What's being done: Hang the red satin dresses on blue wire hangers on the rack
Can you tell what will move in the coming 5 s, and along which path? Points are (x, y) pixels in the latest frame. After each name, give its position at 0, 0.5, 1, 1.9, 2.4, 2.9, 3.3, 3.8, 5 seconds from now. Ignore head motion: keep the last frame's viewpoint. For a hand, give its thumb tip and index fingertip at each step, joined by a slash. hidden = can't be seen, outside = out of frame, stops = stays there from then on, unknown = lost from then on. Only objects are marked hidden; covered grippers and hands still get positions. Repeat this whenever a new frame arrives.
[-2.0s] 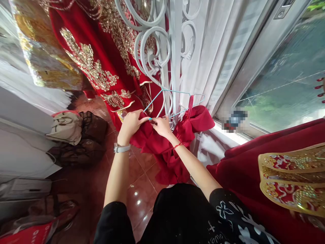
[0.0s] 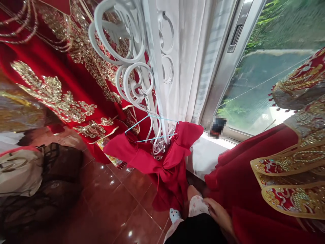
red satin dress: (160, 165) (165, 166) (161, 164) (158, 159) (166, 172) (171, 174) (177, 174) (171, 176) (167, 179)
blue wire hanger: (150, 129) (150, 129) (150, 129) (150, 129) (150, 129) (150, 129) (157, 131) (148, 133) (151, 133)
right hand: (209, 209)/(201, 200) (182, 137)/(184, 124) (182, 122)/(177, 116) (186, 117)/(181, 114) (193, 132)/(192, 136) (195, 139)/(193, 135) (187, 139)/(186, 135) (175, 136)/(176, 135) (177, 132)/(171, 128)

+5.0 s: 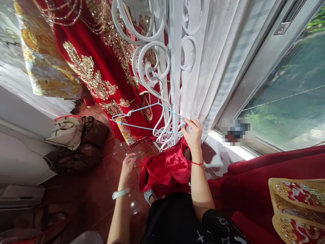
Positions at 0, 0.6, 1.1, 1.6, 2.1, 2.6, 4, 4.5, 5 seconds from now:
red satin dress: (168, 169) (161, 161) (164, 165) (168, 160) (169, 163) (162, 164) (171, 161) (169, 162) (167, 160)
blue wire hanger: (155, 119) (157, 121) (159, 122) (162, 115) (164, 119) (164, 121) (165, 119) (161, 120) (161, 118)
left hand: (135, 158)/(135, 156) (115, 130)/(110, 120) (129, 124)/(127, 112) (135, 155)/(131, 146) (127, 151)/(126, 144) (127, 133)/(113, 115) (140, 129)/(139, 127) (139, 131)/(139, 128) (140, 136)/(135, 124)
right hand: (185, 125)/(180, 120) (192, 120)/(185, 117) (192, 120)/(185, 116) (140, 131)/(138, 122) (142, 134)/(140, 134) (142, 138)/(140, 137) (211, 128)/(212, 126) (193, 116)/(192, 114) (141, 134)/(138, 127)

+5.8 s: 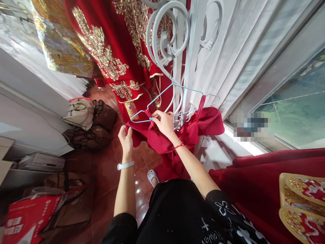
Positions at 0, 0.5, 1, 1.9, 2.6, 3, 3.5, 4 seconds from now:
left hand: (132, 125)/(129, 131) (148, 118)/(148, 108) (151, 115)/(147, 107) (202, 115)/(198, 114) (192, 114)/(198, 113) (201, 127)/(201, 115) (146, 112)/(137, 102) (140, 109)/(138, 103)
right hand: (152, 116)/(151, 118) (151, 116)/(151, 118) (178, 116)/(171, 112) (218, 124)/(221, 120) (197, 109)/(200, 101) (214, 106)/(218, 95) (203, 108)/(200, 99) (205, 103)/(201, 100)

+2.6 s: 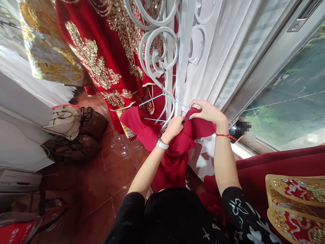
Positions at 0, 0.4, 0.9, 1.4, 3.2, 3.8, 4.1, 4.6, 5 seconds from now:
red satin dress: (172, 146) (168, 143) (167, 148) (166, 149) (171, 162) (182, 168) (182, 171) (175, 167) (174, 168)
blue wire hanger: (164, 108) (165, 108) (165, 108) (166, 109) (174, 120) (172, 123) (170, 118) (163, 113) (165, 111)
left hand: (184, 121)/(190, 120) (193, 133)/(192, 122) (139, 121)/(129, 111) (133, 117)/(131, 111) (129, 138)/(130, 132) (166, 138)/(177, 130) (166, 135)/(176, 125) (164, 136)/(172, 125) (155, 145)/(160, 143)
right hand: (188, 116)/(191, 110) (204, 114)/(207, 104) (194, 115)/(191, 107) (196, 111)/(191, 108) (207, 129)/(205, 133) (197, 144)/(210, 118) (201, 148)/(213, 120) (186, 131)/(191, 114) (191, 130)/(188, 127)

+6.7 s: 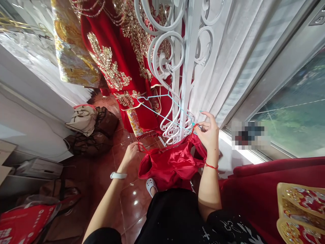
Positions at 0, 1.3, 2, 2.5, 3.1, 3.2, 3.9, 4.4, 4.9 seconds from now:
red satin dress: (172, 165) (175, 156) (168, 155) (165, 156) (170, 156) (169, 155) (176, 152) (178, 148) (173, 144)
blue wire hanger: (169, 113) (172, 110) (175, 113) (174, 113) (175, 111) (175, 111) (176, 110) (174, 111) (173, 109)
left hand: (140, 145)/(142, 145) (144, 154)/(146, 155) (132, 132)/(126, 127) (144, 123)/(148, 114) (150, 120)/(150, 124) (150, 119)/(150, 122) (150, 117)/(151, 120) (150, 117)/(150, 121) (140, 123)/(138, 116)
right hand: (196, 127)/(199, 115) (146, 122)/(145, 118) (152, 128)/(151, 130) (150, 130)/(151, 130) (190, 122)/(189, 119) (198, 129)/(203, 124) (216, 132)/(215, 135) (217, 107)/(216, 108) (204, 109)/(205, 102)

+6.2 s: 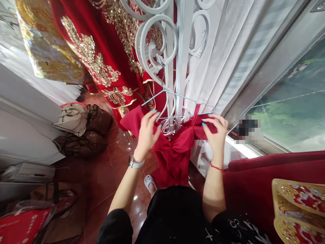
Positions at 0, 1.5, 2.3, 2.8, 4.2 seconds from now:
red satin dress: (172, 146) (163, 145) (167, 146) (164, 166) (166, 166)
blue wire hanger: (168, 106) (168, 106) (168, 106) (168, 106) (153, 115)
left hand: (160, 125)/(160, 112) (138, 115)/(136, 105) (121, 115)/(121, 107) (134, 139)/(130, 128) (153, 142)/(156, 134)
right hand: (202, 125)/(199, 122) (199, 113)/(192, 106) (219, 116)/(214, 112) (211, 137)/(211, 142) (186, 125)/(186, 127)

